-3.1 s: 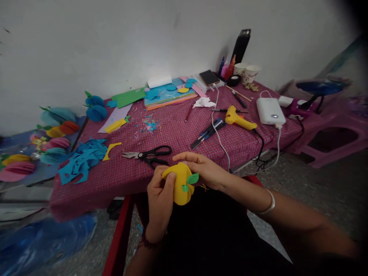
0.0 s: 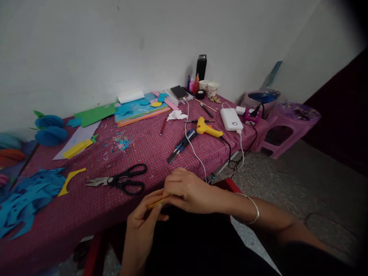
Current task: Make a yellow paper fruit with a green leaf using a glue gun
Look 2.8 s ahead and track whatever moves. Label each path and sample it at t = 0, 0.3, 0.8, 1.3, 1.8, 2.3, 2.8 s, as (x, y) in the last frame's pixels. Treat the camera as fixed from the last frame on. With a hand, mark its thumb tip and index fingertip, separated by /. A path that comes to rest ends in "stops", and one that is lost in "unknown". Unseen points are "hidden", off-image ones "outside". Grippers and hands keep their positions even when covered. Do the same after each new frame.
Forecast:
yellow paper fruit with green leaf: (158, 202) (161, 202) (159, 201) (156, 203) (162, 208) (164, 211) (163, 211)
yellow glue gun: (207, 129) (207, 129) (206, 127) (215, 115) (196, 205) (190, 210) (192, 207)
left hand: (162, 202)/(165, 196) (159, 204)/(162, 198) (160, 205)/(153, 192) (160, 205)/(154, 191) (169, 207)/(164, 192) (170, 214)/(166, 199) (170, 214)/(166, 197)
right hand: (165, 198)/(169, 200) (169, 209)/(163, 197) (211, 134)/(208, 126) (212, 120)/(216, 117) (191, 229)/(195, 207) (186, 232)/(189, 207) (187, 230)/(192, 203)

